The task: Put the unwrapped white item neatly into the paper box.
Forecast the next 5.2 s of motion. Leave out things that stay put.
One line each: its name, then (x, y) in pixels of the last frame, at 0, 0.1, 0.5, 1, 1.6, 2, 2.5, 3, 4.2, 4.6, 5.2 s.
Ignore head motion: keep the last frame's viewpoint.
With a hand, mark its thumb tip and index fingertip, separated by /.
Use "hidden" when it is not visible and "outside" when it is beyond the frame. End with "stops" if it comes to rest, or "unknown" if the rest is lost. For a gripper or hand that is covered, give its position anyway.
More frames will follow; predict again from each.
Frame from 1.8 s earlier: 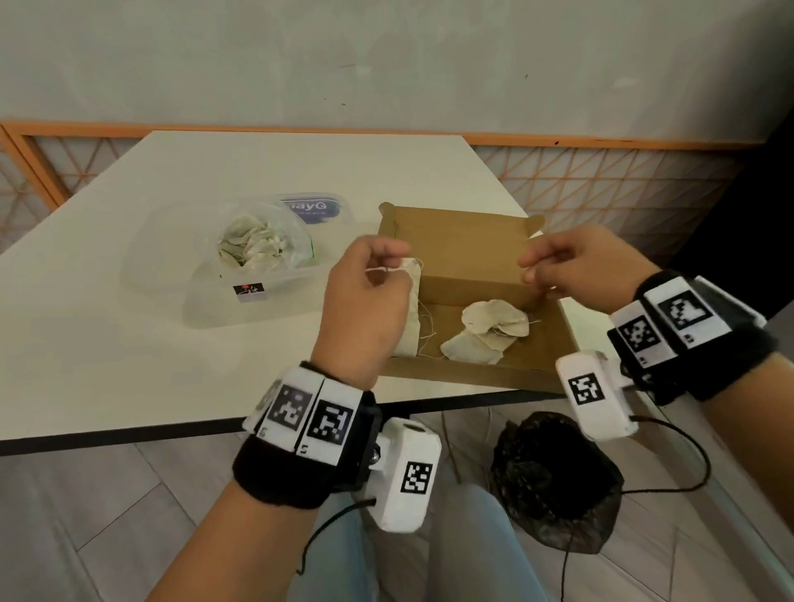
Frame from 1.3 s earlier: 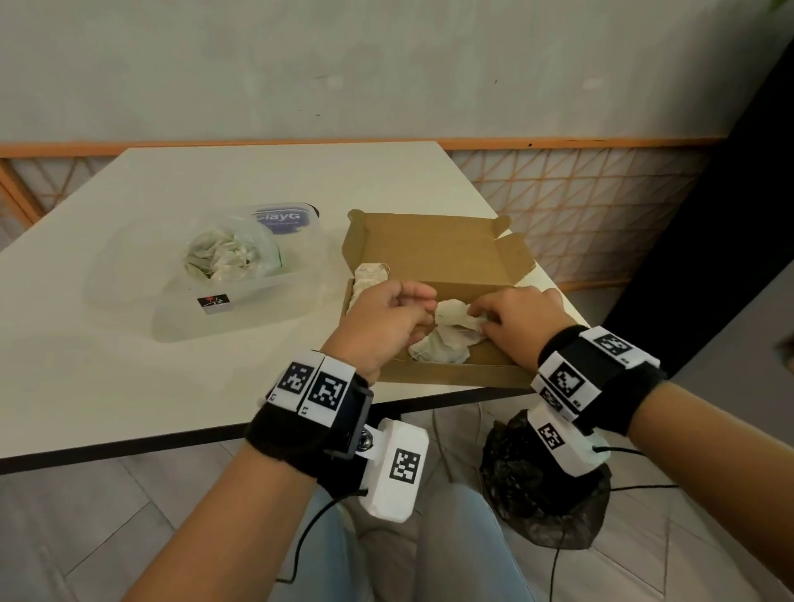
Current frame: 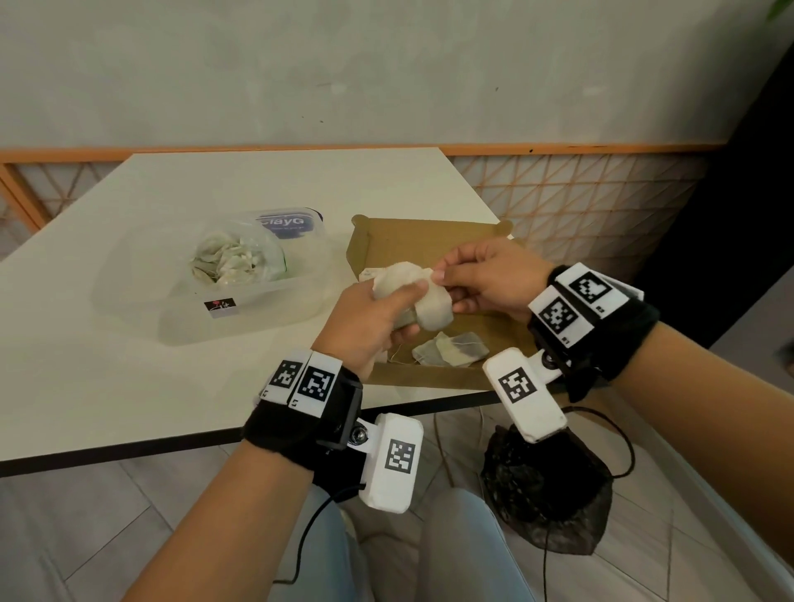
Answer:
white tea bag with string: (466, 346) (466, 346) (446, 349) (456, 311) (422, 281) (426, 305) (422, 283) (406, 283) (403, 299) stops
small stack of white tea bags: (413, 294) (401, 297) (398, 294) (396, 295) (374, 283) (376, 286) (332, 269) (347, 268) (315, 298) stops
left hand: (422, 275)/(421, 278) (410, 288)/(406, 283) (409, 281)/(405, 274) (408, 280)/(405, 272) (406, 280)/(407, 280) (411, 282)/(414, 284) (328, 250)/(351, 257) (397, 283)/(385, 271) (353, 324)/(350, 297) stops
right hand: (431, 275)/(434, 276) (436, 291)/(434, 281) (453, 360)/(431, 344) (448, 294)/(449, 297) (423, 259)/(425, 262) (411, 279)/(414, 266) (422, 274)/(427, 269) (399, 264)/(406, 269) (403, 286)/(405, 270) (404, 297)/(417, 290) (401, 289)/(418, 268)

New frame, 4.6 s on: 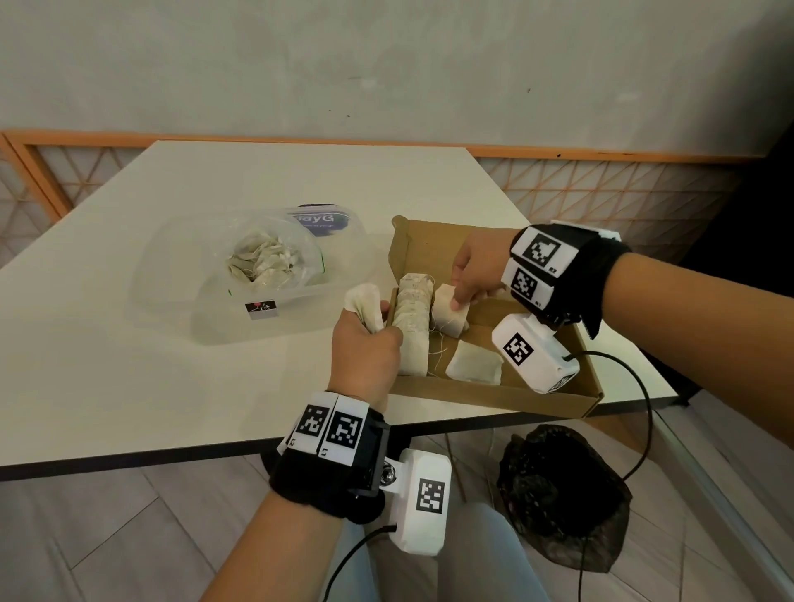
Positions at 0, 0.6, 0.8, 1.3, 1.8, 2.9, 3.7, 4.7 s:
flat square white tea bag: (475, 364) (475, 364) (475, 364) (464, 362) (481, 304) (481, 286) (492, 328) hidden
small stack of white tea bags: (365, 305) (363, 306) (352, 288) (441, 287) (453, 280) (454, 280) (440, 277) (490, 297)
left hand: (395, 334)/(393, 305) (395, 334)/(393, 305) (403, 285)/(387, 291) (444, 276)/(443, 279) (459, 275)/(476, 282) (473, 286)/(478, 283) (428, 262)/(443, 260) (453, 269)/(474, 283)
right hand: (448, 307)/(460, 298) (443, 297)/(459, 276) (458, 307)/(471, 290) (475, 369)/(474, 365) (474, 283)/(473, 287) (495, 232)/(493, 254) (491, 312)/(496, 308) (485, 279)/(488, 273)

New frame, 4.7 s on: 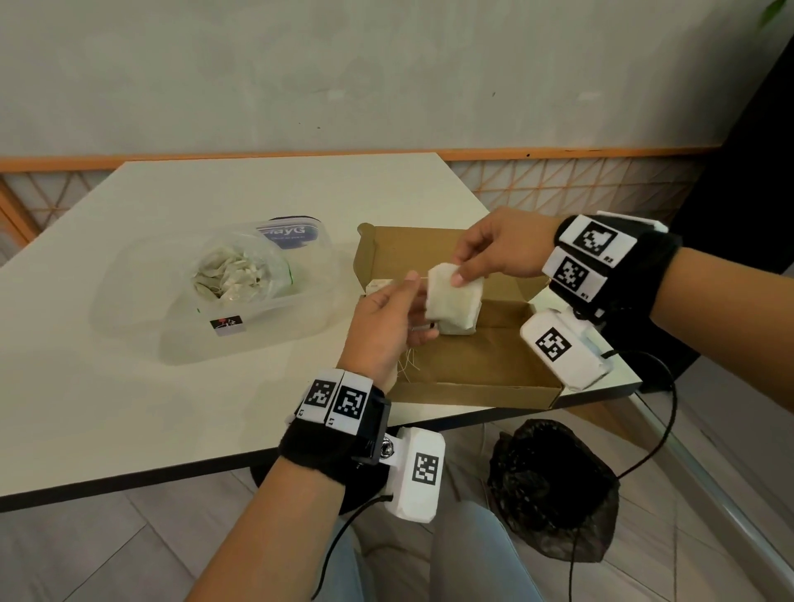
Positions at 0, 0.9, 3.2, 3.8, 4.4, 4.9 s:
small stack of white tea bags: (454, 298) (506, 316) hidden hidden hidden hidden
tangled bunch of tea bags: (230, 273) (230, 273) (234, 245) (238, 237) (209, 229) (210, 254)
left hand: (414, 273)/(436, 285) (361, 330)/(361, 294) (193, 274)/(203, 242) (245, 258)/(236, 237) (195, 249)/(194, 209) (211, 249)/(205, 243)
right hand: (447, 281)/(450, 275) (501, 300)/(504, 294) (250, 242)/(248, 229) (249, 228)/(260, 228) (229, 214)/(220, 207) (248, 229)/(243, 214)

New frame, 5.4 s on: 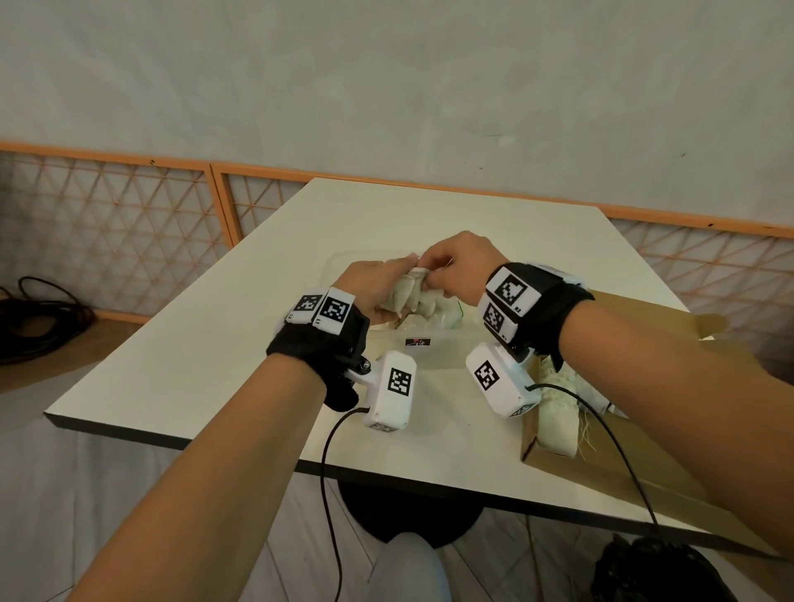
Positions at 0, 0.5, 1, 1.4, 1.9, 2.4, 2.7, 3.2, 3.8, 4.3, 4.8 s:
tangled bunch of tea bags: (407, 292) (423, 281) (587, 365) (571, 366) (577, 359) (648, 372) (645, 372) (630, 414) (630, 417) (625, 415) (615, 405)
white tea bag with string: hidden hidden (629, 376) (685, 388) (658, 409) (670, 401) (677, 396) (689, 388) (676, 382) (674, 417) (664, 398)
left hand: (416, 251)/(412, 277) (436, 226)/(459, 241) (605, 313)/(599, 324) (566, 317)/(591, 329) (567, 320)/(589, 322) (645, 347)/(660, 352) (660, 386)/(664, 362) (673, 401)/(648, 383) (673, 387)/(674, 399) (650, 384)/(698, 403) (675, 354)/(652, 374)
right hand: (426, 280)/(413, 274) (433, 261)/(422, 230) (632, 380)/(635, 368) (679, 398)/(702, 376) (659, 407)/(629, 396) (656, 388)/(650, 379) (657, 392)/(655, 379) (690, 384)/(701, 389) (697, 380)/(684, 383) (731, 365)/(637, 380) (656, 395)/(665, 392)

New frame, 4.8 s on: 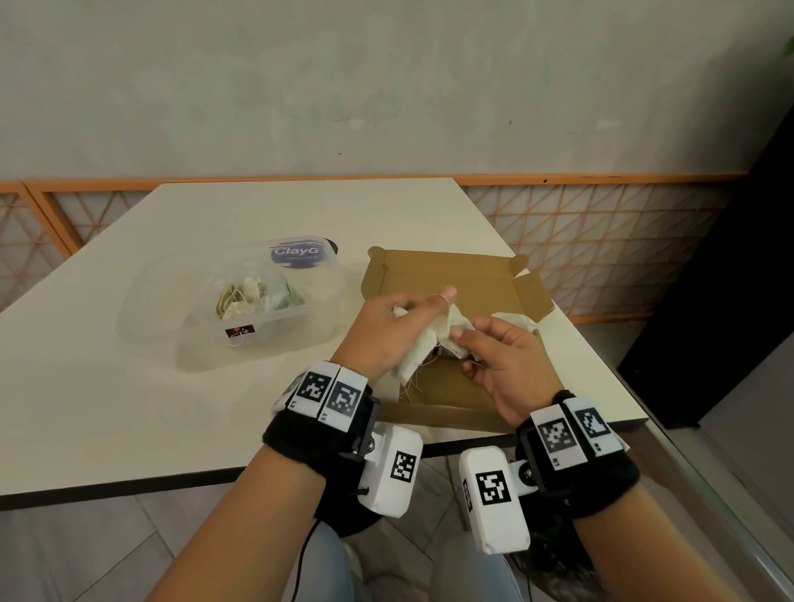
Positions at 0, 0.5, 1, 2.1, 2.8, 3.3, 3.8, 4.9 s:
tangled bunch of tea bags: (418, 348) (424, 358) (406, 355) (410, 353) (414, 355) (418, 353) (404, 360) (408, 368)
white tea bag with string: (454, 331) (464, 345) (444, 319) (445, 318) (454, 312) (448, 317) (432, 308) (457, 320)
left hand: (450, 292)/(446, 313) (471, 315)/(465, 323) (437, 309)/(445, 315) (441, 301)/(441, 314) (448, 305)/(445, 315) (444, 303)/(443, 320) (421, 305)/(423, 312) (432, 321)/(430, 325)
right hand: (450, 331)/(454, 326) (459, 324)/(453, 328) (474, 321)/(457, 302) (445, 331)/(435, 326) (467, 318)/(458, 311) (467, 310)/(452, 315) (443, 335)/(439, 321) (469, 314)/(474, 314)

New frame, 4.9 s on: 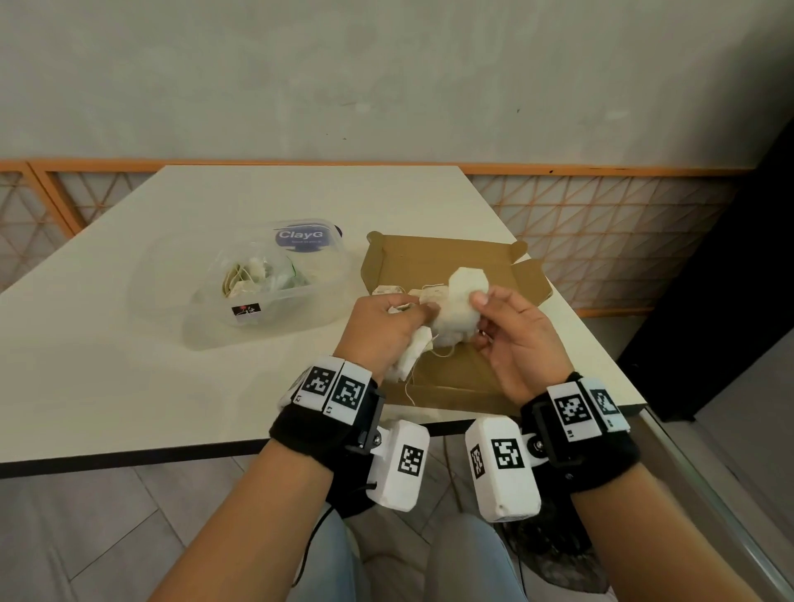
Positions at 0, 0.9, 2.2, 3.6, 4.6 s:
tangled bunch of tea bags: (412, 349) (406, 348) (339, 334) (368, 324) (408, 312)
white tea bag with string: (462, 302) (444, 314) (432, 337) (419, 325) (419, 342)
left hand: (437, 303)/(435, 307) (431, 288)/(432, 313) (364, 283)/(372, 281) (372, 269)/(384, 283) (425, 296)/(427, 292)
right hand: (474, 295)/(478, 297) (451, 311)/(452, 308) (419, 319)/(420, 313) (433, 347)/(424, 336) (468, 293)/(475, 298)

